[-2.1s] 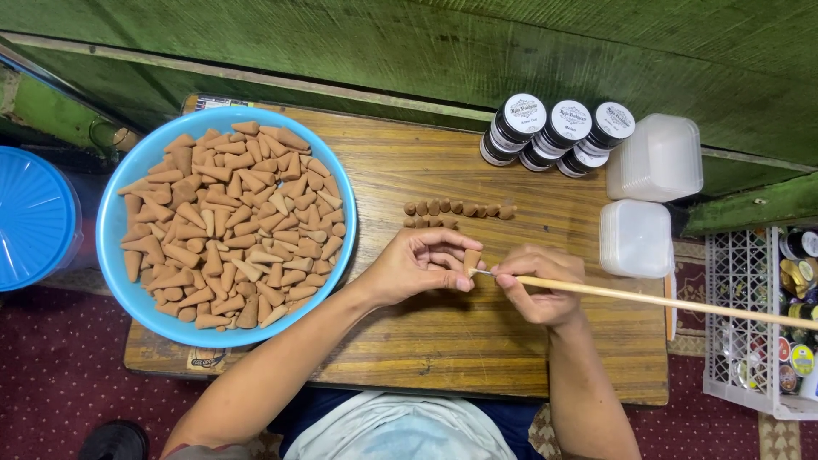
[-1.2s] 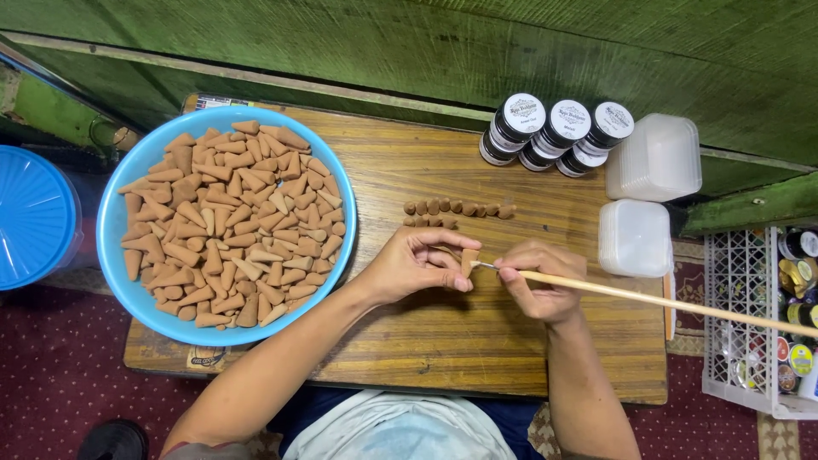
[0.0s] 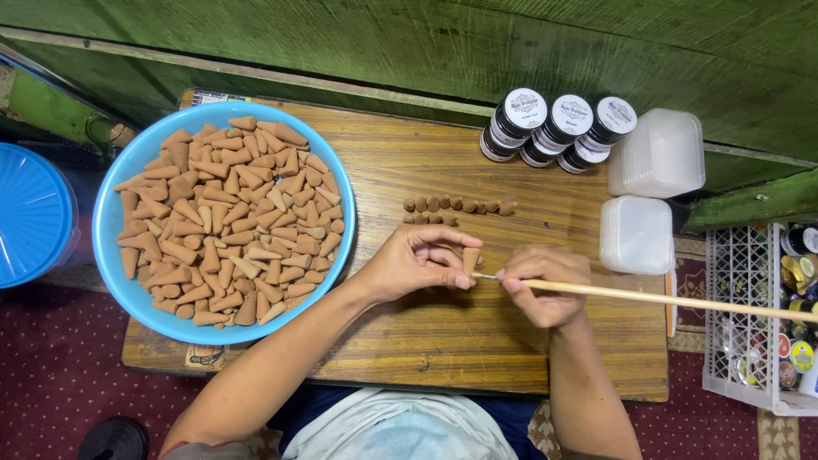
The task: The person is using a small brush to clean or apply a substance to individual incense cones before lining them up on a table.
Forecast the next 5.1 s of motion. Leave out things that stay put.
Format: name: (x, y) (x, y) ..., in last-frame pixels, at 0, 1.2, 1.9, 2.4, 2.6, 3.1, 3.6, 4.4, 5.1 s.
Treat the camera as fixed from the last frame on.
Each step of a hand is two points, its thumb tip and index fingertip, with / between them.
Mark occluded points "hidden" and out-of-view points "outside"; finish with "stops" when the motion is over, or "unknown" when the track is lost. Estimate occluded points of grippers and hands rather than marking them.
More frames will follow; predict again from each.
right hand: (503, 277)/(504, 284) (507, 259)/(507, 265) (503, 265)/(502, 270) (492, 282)/(491, 291) (496, 272)/(497, 281) (524, 268)/(522, 271) (507, 263)/(505, 270) stops

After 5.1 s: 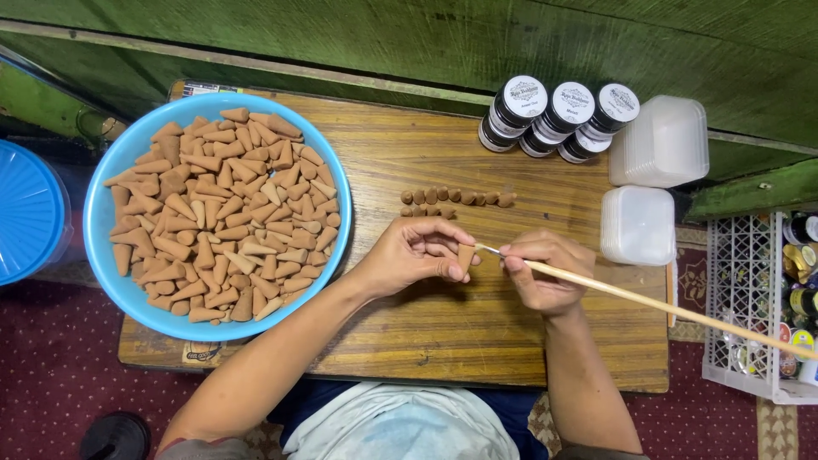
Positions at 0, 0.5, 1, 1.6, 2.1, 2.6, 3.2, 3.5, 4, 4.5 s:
right hand: (505, 255)/(505, 258) (493, 270)/(495, 276) (498, 277)/(496, 282) (507, 268)/(508, 273) (502, 262)/(502, 266) (494, 273)/(495, 280) (493, 279)/(496, 289) (495, 268)/(495, 274) (490, 281)/(491, 289) (509, 256)/(507, 258)

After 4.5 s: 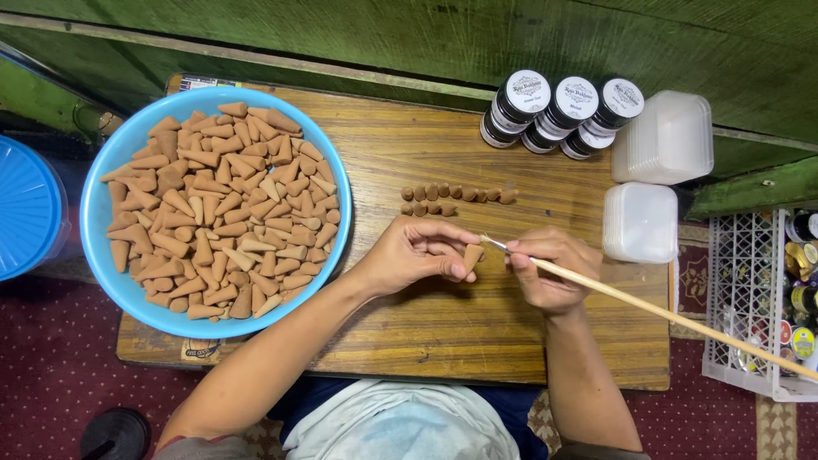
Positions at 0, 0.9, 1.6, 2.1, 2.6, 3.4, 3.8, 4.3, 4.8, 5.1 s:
right hand: (511, 253)/(509, 254) (496, 276)/(495, 283) (504, 275)/(504, 279) (499, 258)/(500, 265) (491, 274)/(494, 283) (494, 272)/(494, 279) (509, 258)/(509, 259) (502, 262)/(502, 265) (493, 274)/(493, 281) (502, 259)/(502, 264)

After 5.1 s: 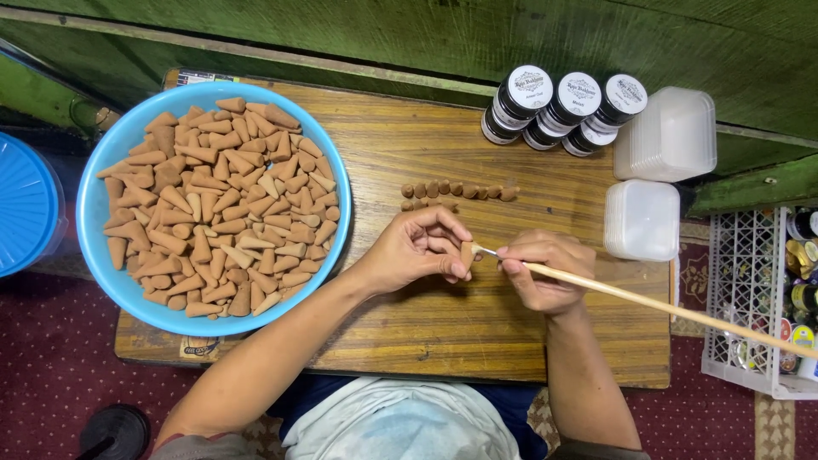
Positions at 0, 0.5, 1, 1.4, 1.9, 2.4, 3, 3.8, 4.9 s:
long wooden paintbrush: (645, 302) (644, 296) (646, 294) (646, 301) (647, 297) (643, 305) (645, 273) (645, 276) (641, 285)
right hand: (503, 257)/(503, 262) (496, 269)/(495, 278) (511, 269)/(511, 273) (498, 262)/(498, 269) (501, 276)/(500, 280) (500, 258)/(500, 261) (497, 256)/(497, 261) (504, 251)/(502, 256) (492, 257)/(495, 260)

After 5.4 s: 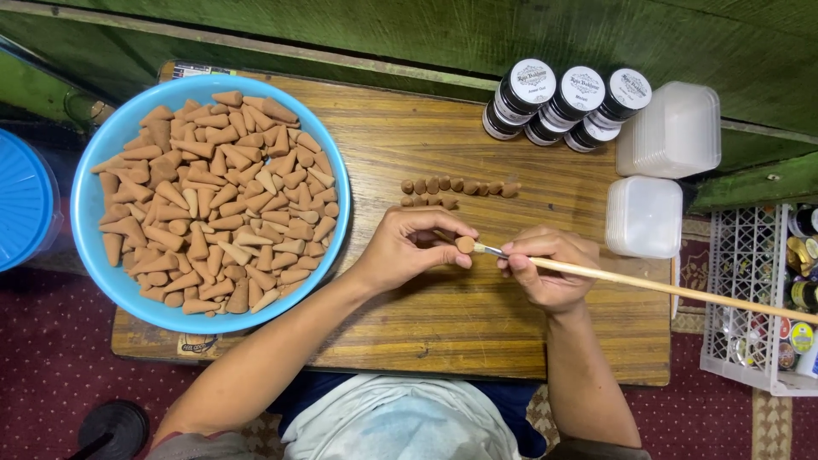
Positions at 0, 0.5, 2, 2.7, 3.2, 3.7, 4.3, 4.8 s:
long wooden paintbrush: (645, 284) (650, 290) (647, 288) (645, 284) (649, 289) (646, 279) (657, 262) (666, 268)
brown incense cone: (465, 244) (467, 243) (469, 245) (471, 245) (470, 245) (469, 244) (469, 203) hidden
left hand: (474, 261)/(475, 236) (473, 257)/(479, 236) (475, 256)/(481, 237) (474, 259)/(479, 234) (472, 256)/(477, 235) (470, 257)/(474, 233) (462, 216)/(473, 206) (463, 199)/(467, 201)
right hand: (508, 253)/(506, 253) (511, 247)/(509, 248) (498, 252)/(500, 257) (507, 253)/(506, 255) (512, 247)/(511, 249) (509, 245)/(507, 247) (525, 209)/(523, 212) (525, 207)/(524, 213)

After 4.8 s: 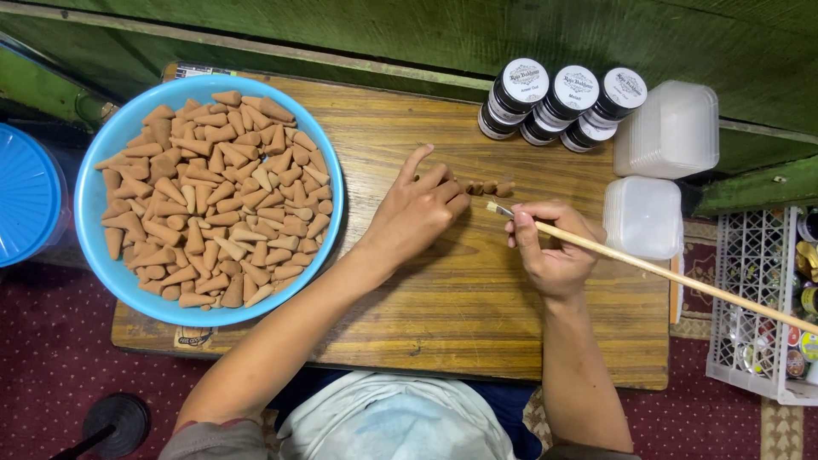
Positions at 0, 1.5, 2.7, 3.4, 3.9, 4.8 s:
long wooden paintbrush: (656, 268) (537, 242) (568, 283) (663, 278) (653, 288) (653, 300)
brown incense cone: hidden hidden (364, 231) (459, 217) (455, 229) (461, 224)
left hand: (456, 199)/(461, 201) (282, 219)/(284, 202) (349, 233)/(374, 214) (454, 226)/(464, 196) (454, 249)/(461, 212) (458, 249)/(468, 204)
right hand: (516, 207)/(515, 213) (404, 234)/(401, 231) (434, 250)/(432, 244) (489, 244)/(487, 249) (481, 251)/(479, 255) (483, 248)/(482, 256)

